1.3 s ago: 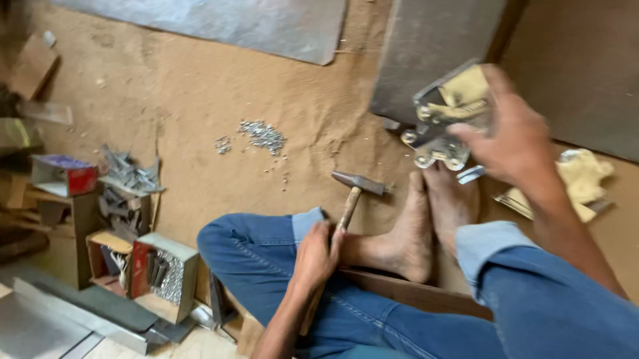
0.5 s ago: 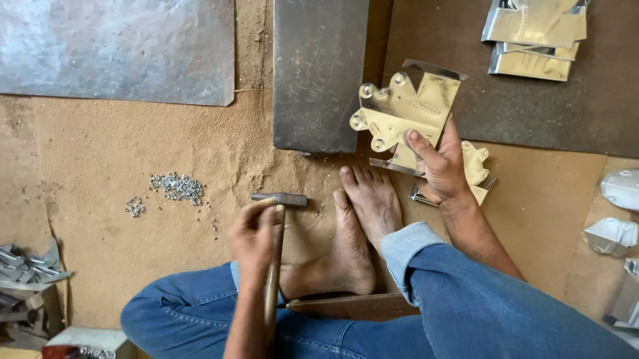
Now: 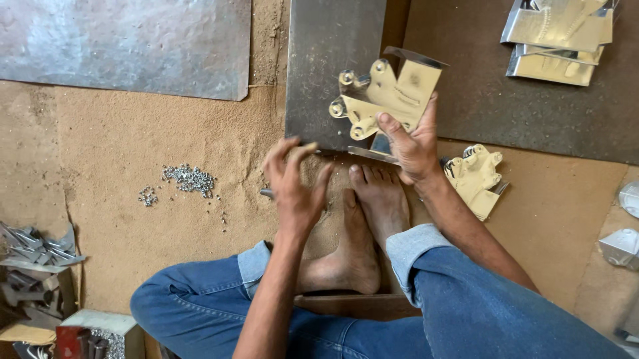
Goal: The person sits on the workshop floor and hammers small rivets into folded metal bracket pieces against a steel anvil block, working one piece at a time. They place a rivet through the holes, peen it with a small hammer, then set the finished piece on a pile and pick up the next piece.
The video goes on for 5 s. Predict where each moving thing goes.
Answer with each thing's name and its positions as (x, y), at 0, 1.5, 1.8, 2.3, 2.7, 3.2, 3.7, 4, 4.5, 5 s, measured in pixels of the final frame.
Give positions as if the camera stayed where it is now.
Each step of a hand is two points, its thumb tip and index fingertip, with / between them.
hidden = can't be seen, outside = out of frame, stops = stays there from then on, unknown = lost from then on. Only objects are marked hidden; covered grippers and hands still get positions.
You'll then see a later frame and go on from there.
small wooden-handled hammer: (274, 214) (269, 223) (274, 225) (274, 225) (274, 225) (274, 225) (274, 225) (274, 225) (310, 221) (313, 201)
folded shiny metal bracket: (387, 105) (443, 58) (553, 21) stops
folded shiny metal bracket: (474, 182) (474, 182) (474, 182) (455, 175) (498, 186) (427, 125) (425, 112) (411, 111) (391, 111) (393, 108)
left hand: (330, 171)/(312, 149) (272, 246)/(270, 242) (230, 197)/(210, 190) (221, 203)/(215, 194) (225, 206)/(216, 204) (208, 202)/(211, 197) (342, 120)/(336, 115) (328, 170)/(308, 149) (307, 258)/(300, 244) (307, 223)/(288, 214)
right hand: (386, 117)/(412, 83) (463, 82)/(487, 60) (490, 139)/(542, 72) (442, 212)/(452, 150) (519, 194)/(510, 162) (437, 133)/(458, 94) (421, 121)/(450, 88) (400, 122)/(437, 86) (383, 122)/(424, 83) (381, 123)/(426, 86)

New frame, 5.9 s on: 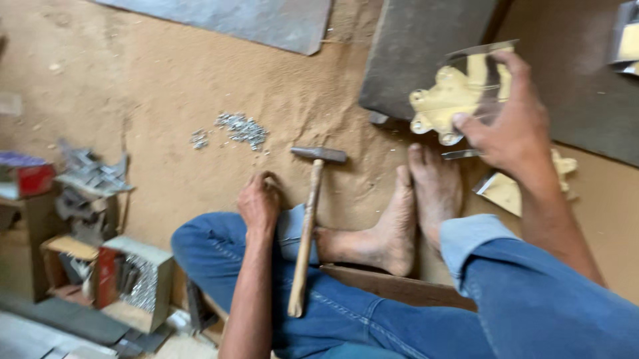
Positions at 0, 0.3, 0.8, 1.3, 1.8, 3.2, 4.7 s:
small wooden-handled hammer: (310, 206) (310, 206) (310, 206) (332, 213) (365, 158) (313, 207) (366, 231)
folded shiny metal bracket: (464, 100) (464, 107) (473, 101) (452, 97) (453, 93) (447, 115) (430, 110)
left hand: (269, 184)/(270, 174) (304, 170)/(304, 159) (388, 117)/(382, 101) (330, 233)/(329, 209) (357, 190)/(342, 180) (291, 168)/(283, 158) (361, 212)/(348, 197)
right hand: (458, 117)/(504, 52) (464, 126)/(503, 64) (465, 114)/(515, 53) (440, 109)/(481, 54) (440, 110)/(474, 51) (435, 130)/(467, 75) (422, 133)/(444, 74)

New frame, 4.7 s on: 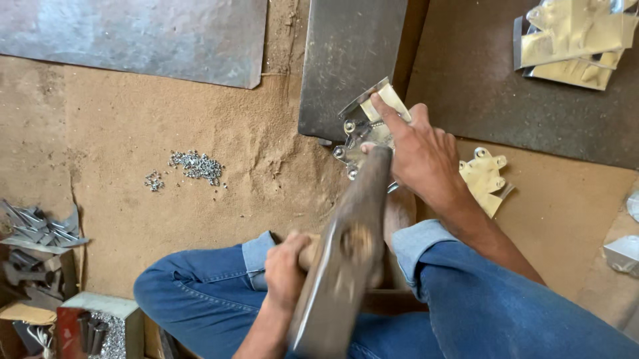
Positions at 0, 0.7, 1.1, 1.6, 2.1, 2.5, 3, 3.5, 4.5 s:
small wooden-handled hammer: (329, 251) (292, 212) (285, 242) (285, 242) (284, 223) (319, 213) (315, 268) (277, 223) (270, 219)
folded shiny metal bracket: (369, 130) (370, 132) (407, 132) (452, 106) (388, 102) (385, 95) (381, 98) (552, 31) (582, 8)
folded shiny metal bracket: (482, 182) (482, 182) (482, 182) (482, 182) (482, 182) (482, 182) (482, 182) (482, 182) (456, 184)
left hand: (319, 235)/(305, 222) (297, 236)/(286, 228) (240, 214)/(235, 208) (313, 169)/(311, 157) (295, 230)/(280, 206) (310, 255)/(302, 238) (313, 231)/(298, 219) (277, 246)/(269, 239) (207, 188)/(198, 178)
right hand: (366, 151)/(375, 96) (367, 152)/(377, 96) (419, 132)/(420, 120) (457, 125)/(464, 103) (385, 114)/(414, 83) (380, 112)/(418, 82) (381, 112)/(413, 84) (535, 76)/(568, 53) (445, 216)/(455, 166)

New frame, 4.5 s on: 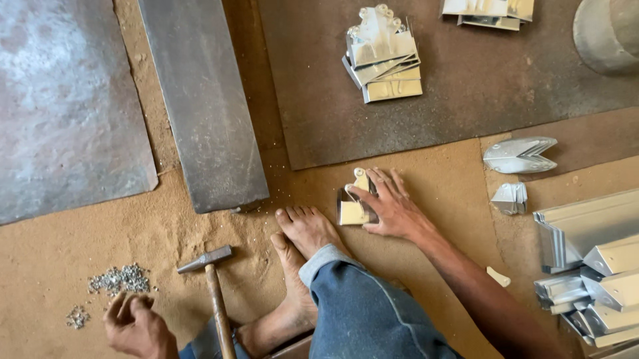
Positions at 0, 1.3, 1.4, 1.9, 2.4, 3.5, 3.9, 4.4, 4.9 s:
small wooden-handled hammer: (217, 301) (236, 284) (240, 272) (222, 254) (242, 295) (205, 287) (214, 286) (244, 275) (232, 265)
folded shiny metal bracket: (359, 199) (276, 167) (274, 166) (277, 164) (275, 159) (286, 158) (262, 167) (255, 165) (253, 163)
left hand: (138, 299)/(125, 292) (244, 318)/(238, 303) (244, 313)/(233, 302) (227, 291)/(209, 287) (246, 319)/(237, 321) (227, 187)/(221, 185) (241, 273)/(210, 262) (235, 304)/(224, 292) (226, 272)/(209, 269)
right hand: (366, 229)/(351, 186) (275, 181)/(291, 145) (273, 180)/(290, 144) (277, 178)/(293, 146) (280, 173)/(289, 136) (289, 169)/(292, 118) (260, 179)/(267, 127) (255, 178)/(256, 129) (254, 177)/(255, 129)

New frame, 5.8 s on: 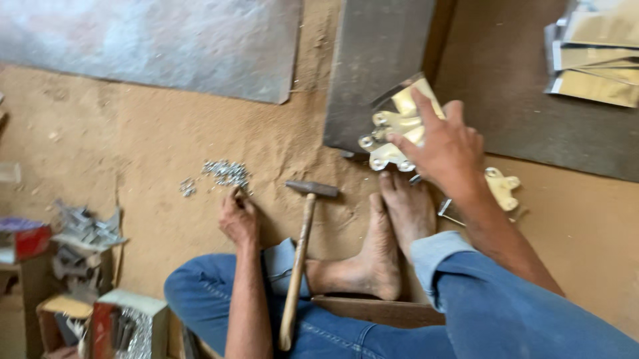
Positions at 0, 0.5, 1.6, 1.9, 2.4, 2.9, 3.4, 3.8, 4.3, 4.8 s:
small wooden-handled hammer: (302, 244) (302, 244) (341, 179) (337, 231) (284, 328) (297, 256) (302, 229) (302, 229) (316, 247) (349, 183)
folded shiny metal bracket: (397, 128) (413, 145) (392, 131) (394, 129) (389, 134) (398, 133) (452, 137) (448, 121) (401, 114) (402, 115)
left hand: (243, 195)/(237, 187) (351, 151)/(345, 130) (335, 220)/(323, 214) (337, 240)/(326, 232) (293, 252)/(281, 232) (304, 253)/(299, 251) (253, 195)/(240, 188) (363, 152)/(362, 151) (318, 263)/(317, 245) (339, 220)/(326, 213)
right hand: (393, 139)/(418, 89) (406, 156)/(433, 106) (385, 151)/(398, 97) (390, 148)/(396, 97) (385, 150)/(397, 99) (401, 143)/(422, 95) (471, 145)/(467, 136) (444, 131)/(474, 101) (399, 123)/(431, 95) (398, 123)/(433, 98)

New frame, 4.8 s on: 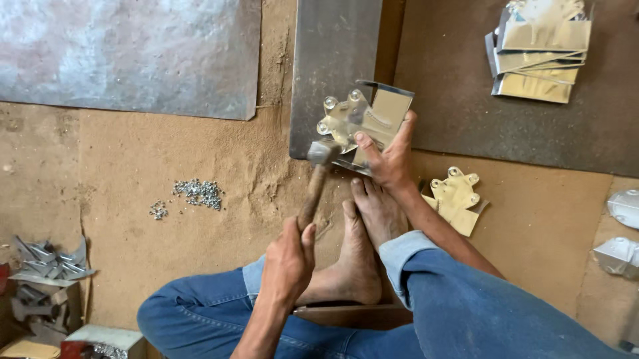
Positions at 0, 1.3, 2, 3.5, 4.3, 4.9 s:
small wooden-handled hammer: (313, 194) (273, 236) (273, 236) (273, 236) (315, 205) (303, 198)
folded shiny metal bracket: (365, 125) (540, 31) (601, 37) stops
folded shiny metal bracket: (455, 201) (455, 201) (439, 197) (395, 132) (379, 135) (377, 134)
left hand: (311, 231)/(299, 225) (230, 214)/(225, 211) (201, 191)/(196, 188) (325, 170)/(316, 165) (309, 234)/(300, 227) (300, 235)/(284, 229)
right hand: (360, 133)/(389, 108) (531, 70)/(555, 37) (425, 230)/(428, 180) (389, 140)/(415, 114) (370, 142)/(403, 110) (370, 143)/(408, 109)

